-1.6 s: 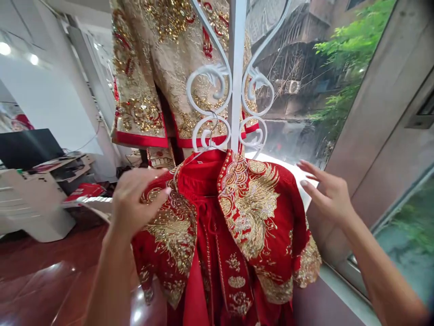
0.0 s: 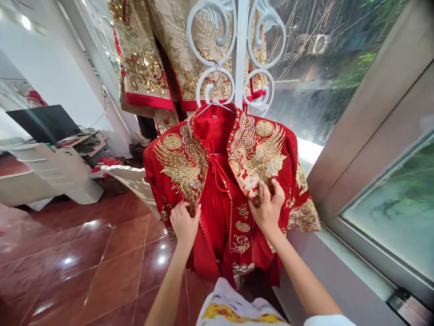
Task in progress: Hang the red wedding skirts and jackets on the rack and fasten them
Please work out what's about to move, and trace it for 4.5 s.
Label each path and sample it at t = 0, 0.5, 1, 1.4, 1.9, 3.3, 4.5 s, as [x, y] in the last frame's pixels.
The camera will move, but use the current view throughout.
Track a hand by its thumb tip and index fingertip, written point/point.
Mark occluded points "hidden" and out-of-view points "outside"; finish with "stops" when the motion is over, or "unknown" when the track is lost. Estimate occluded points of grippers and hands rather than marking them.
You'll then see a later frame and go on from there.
red wedding jacket with gold embroidery: [222, 181] [222, 177] [222, 175] [221, 174] [222, 173] [223, 173] [226, 172]
left hand: [201, 206]/[193, 206] [222, 203]/[222, 207] [192, 235]/[191, 240] [203, 258]/[198, 250] [220, 259]/[215, 248] [223, 250]/[216, 240] [220, 255]/[214, 247]
right hand: [252, 198]/[259, 184] [219, 197]/[219, 201] [252, 250]/[258, 247] [242, 266]/[243, 260] [239, 261]/[246, 263] [227, 255]/[233, 255] [222, 258]/[222, 266]

